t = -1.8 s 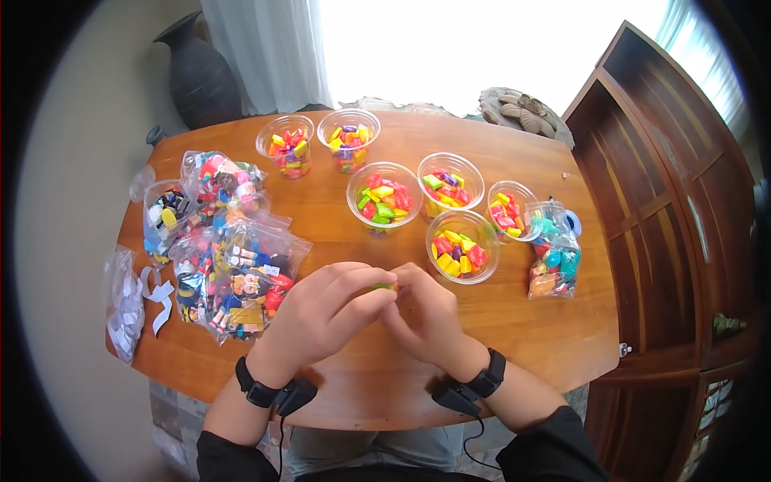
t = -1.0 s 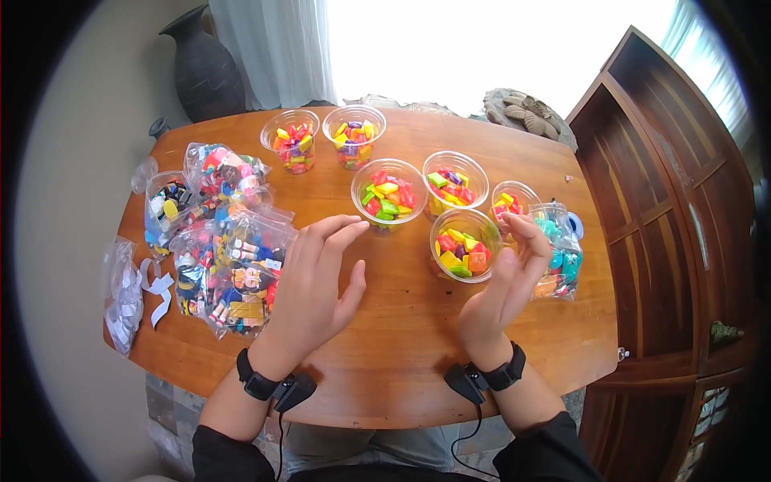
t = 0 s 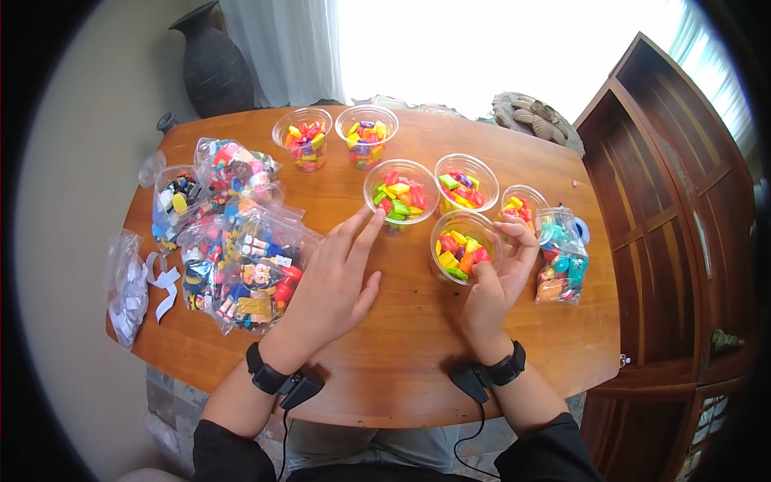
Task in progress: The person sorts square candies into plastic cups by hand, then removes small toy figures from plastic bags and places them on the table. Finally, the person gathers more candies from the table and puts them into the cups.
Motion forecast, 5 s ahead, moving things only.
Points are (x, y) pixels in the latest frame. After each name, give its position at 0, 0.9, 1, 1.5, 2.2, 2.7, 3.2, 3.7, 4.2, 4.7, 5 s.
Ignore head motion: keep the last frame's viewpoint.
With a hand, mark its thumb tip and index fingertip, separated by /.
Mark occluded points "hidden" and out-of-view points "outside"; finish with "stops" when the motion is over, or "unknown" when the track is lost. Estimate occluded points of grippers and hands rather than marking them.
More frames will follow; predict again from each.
clear plastic cup: (304, 139) (304, 139) (304, 139) (304, 139) (301, 146) (334, 212) (344, 310) (359, 296) (350, 302) (352, 296) (359, 298)
clear plastic cup: (465, 247) (432, 247) (432, 247) (405, 263) (436, 250) stops
pile of colorful square candies: (306, 143) (306, 143) (306, 143) (306, 143) (310, 153) (340, 222) (357, 319) (357, 305) (332, 312) (323, 309) (319, 312)
left hand: (375, 276)/(379, 211) (344, 253)/(333, 201) (314, 238)/(304, 202) (312, 228)/(297, 188) (304, 158)/(299, 145) (306, 274)/(310, 268) (354, 342)/(310, 270) (304, 261)/(348, 240) (317, 266)/(353, 250) (304, 255)/(342, 249) (304, 256)/(345, 248)
right hand: (479, 264)/(506, 221) (451, 245)/(472, 214) (451, 245)/(472, 214) (384, 299)/(428, 213) (412, 272)/(475, 213) (361, 359)/(388, 324) (351, 348)/(366, 274) (355, 335)/(381, 274) (351, 346)/(372, 294) (358, 321)/(376, 265) (362, 326)/(386, 272)

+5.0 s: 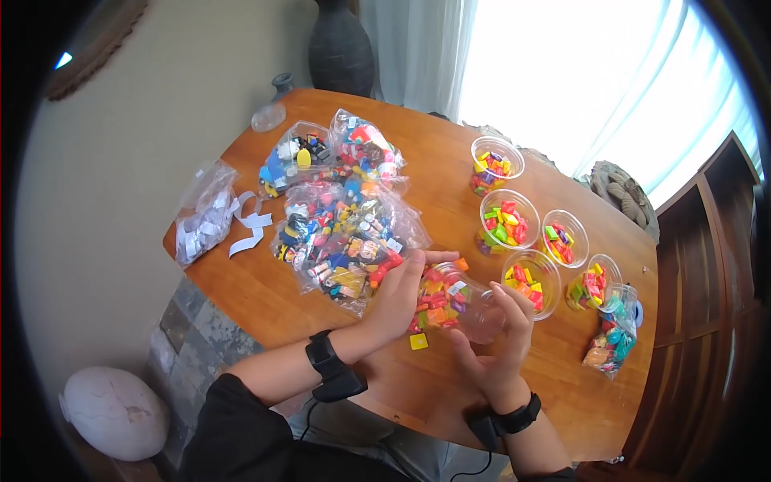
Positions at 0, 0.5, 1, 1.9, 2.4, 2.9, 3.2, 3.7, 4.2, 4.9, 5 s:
clear plastic cup: (460, 304) (523, 309) (527, 311) (456, 247) (453, 245) (457, 246) (461, 250) (451, 240) stops
pile of colorful square candies: (436, 302) (420, 322) stops
left hand: (419, 251)/(454, 258) (451, 266)/(467, 254) (453, 289)/(474, 289) (460, 293)/(447, 231) (459, 292)/(438, 218) (461, 291)/(438, 217) (462, 294)/(445, 225) (457, 283)/(434, 216) unknown
right hand: (448, 330)/(494, 289) (533, 343)/(568, 298) (552, 345)/(573, 297) (464, 314)/(492, 288) (447, 316)/(453, 298) (452, 317)/(465, 301) (452, 324)/(463, 315) (450, 318)/(458, 287) (450, 317)/(454, 298) (445, 320)/(446, 305) (443, 319)/(442, 304)

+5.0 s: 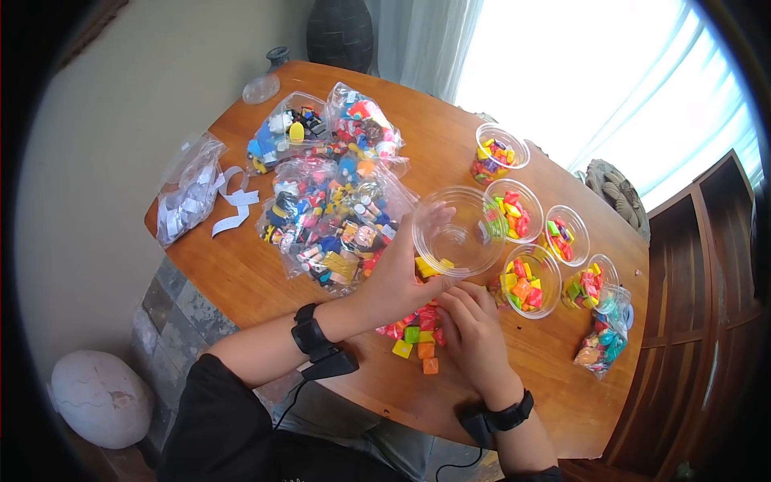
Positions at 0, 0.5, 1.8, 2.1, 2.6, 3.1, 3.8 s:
clear plastic cup: (458, 231) (460, 234) (482, 293) (451, 229) (437, 215) (435, 211) (442, 216)
red and orange square candies: hidden hidden (494, 291) (448, 251) (435, 241) stops
left hand: (459, 277)/(439, 204) (462, 278)/(446, 209) (461, 311)/(481, 252) (456, 276)/(437, 201) (452, 261)/(422, 188) stops
right hand: (439, 312)/(439, 296) (437, 317)/(434, 300) (490, 310)/(503, 293) (501, 322)/(528, 303) (444, 301)/(444, 276) (441, 294)/(447, 280) (430, 288)/(434, 271)

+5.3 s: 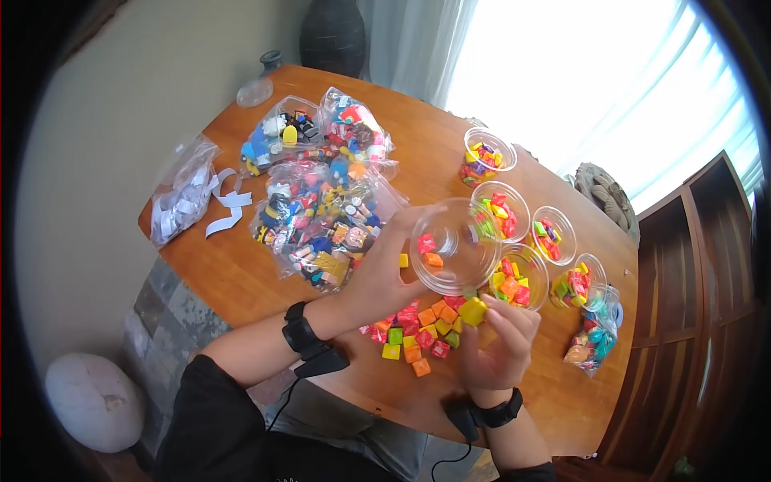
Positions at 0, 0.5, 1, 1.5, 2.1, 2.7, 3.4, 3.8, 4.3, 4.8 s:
clear plastic cup: (453, 247) (438, 228) (434, 221) (442, 230) (442, 229) (442, 232) stops
yellow square candies: (472, 311) (443, 250) (429, 241) (432, 247) stops
left hand: (446, 281)/(434, 208) (442, 270)/(426, 202) (437, 261)/(413, 192) (442, 275)/(421, 199) (441, 275)/(422, 199) (441, 276)/(422, 200) (443, 276)/(426, 203) stops
right hand: (461, 318)/(485, 313) (451, 319)/(464, 310) (412, 295)/(409, 278) (416, 298)/(418, 278) (409, 311)/(418, 302) (406, 317)/(415, 297) (413, 328)/(407, 309) (415, 315)/(420, 295) (413, 322)/(420, 295) (412, 322)/(420, 304)

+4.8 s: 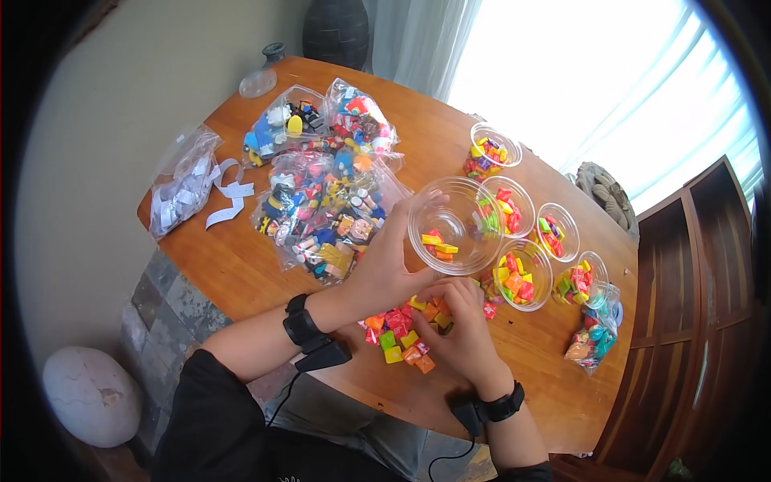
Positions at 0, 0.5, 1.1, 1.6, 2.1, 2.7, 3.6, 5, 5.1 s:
clear plastic cup: (454, 227) (455, 227) (456, 230) (467, 256) (448, 224) (454, 232) (471, 268) (448, 221) (450, 224)
yellow square candies: (440, 245) (439, 244) (436, 239) (444, 253) (452, 232) (456, 240) (459, 262) (447, 218) (448, 221)
yellow and red square candies: hidden (414, 312) (409, 322) (463, 245) (429, 235) (433, 240) (448, 268) (431, 235) (432, 238)
orange square candy: hidden hidden hidden (446, 306) (439, 305) (444, 305) (477, 278) (425, 222) (426, 225)
left hand: (448, 271)/(435, 198) (449, 272)/(435, 196) (450, 270)/(434, 199) (453, 286)/(458, 219) (443, 264)/(425, 191) (448, 270)/(433, 199) (452, 290)/(465, 231) (442, 261)/(424, 190) (444, 262)/(428, 193)
right hand: (416, 316)/(425, 298) (410, 323)/(417, 302) (413, 333)/(415, 315) (484, 302)/(499, 297) (444, 312)/(441, 297) (438, 314)/(441, 302) (476, 296)/(488, 281) (395, 303)/(408, 277) (396, 305)/(408, 277)

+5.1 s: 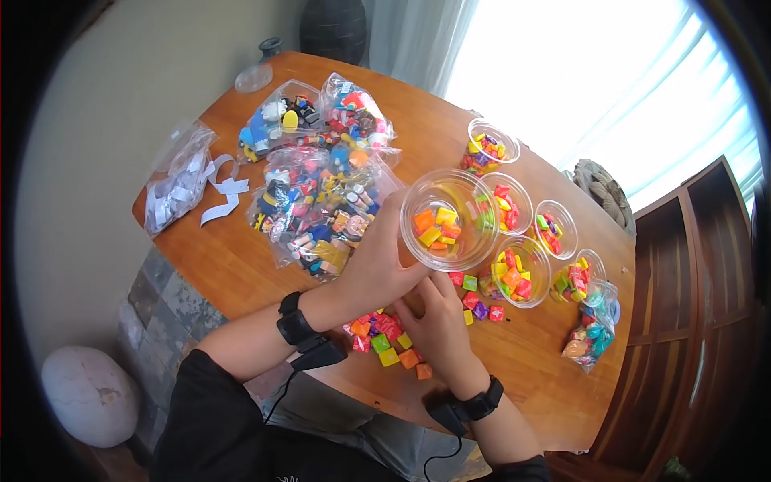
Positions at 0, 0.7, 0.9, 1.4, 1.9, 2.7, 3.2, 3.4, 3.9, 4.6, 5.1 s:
clear plastic cup: (447, 221) (466, 254) (467, 258) (455, 230) (456, 234) (458, 238) (459, 240) (464, 246) (466, 265) (454, 233) (456, 234)
orange square candy: (423, 222) (443, 240) (443, 246) (427, 227) (429, 230) (432, 231) (433, 233) (436, 238) (442, 255) (428, 230) (427, 231)
orange square candy: hidden (491, 309) (460, 262) (453, 242) (457, 245) (459, 247) (460, 248) (461, 254) (452, 277) (442, 246) (440, 248)
yellow square candies: hidden (445, 324) (445, 324) (445, 324) (459, 321) (476, 317) (488, 320) (477, 321) (492, 283) (471, 246) (463, 249)
left hand: (441, 259)/(425, 189) (451, 281)/(450, 211) (454, 287)/(457, 220) (452, 271)/(432, 196) (448, 267)/(437, 200) (448, 273)/(437, 201) (449, 272)/(444, 206) (447, 274)/(446, 209) (450, 295)/(458, 229) (447, 265)/(437, 199) (446, 266)/(436, 199)
right hand: (392, 302)/(405, 274) (463, 315)/(497, 298) (478, 296)/(506, 279) (430, 335)/(431, 316) (446, 331)/(453, 310) (469, 334)/(476, 314) (486, 328)/(489, 318) (470, 335)/(472, 317) (475, 302)/(488, 270) (474, 306)/(471, 274) (467, 295)/(472, 278)

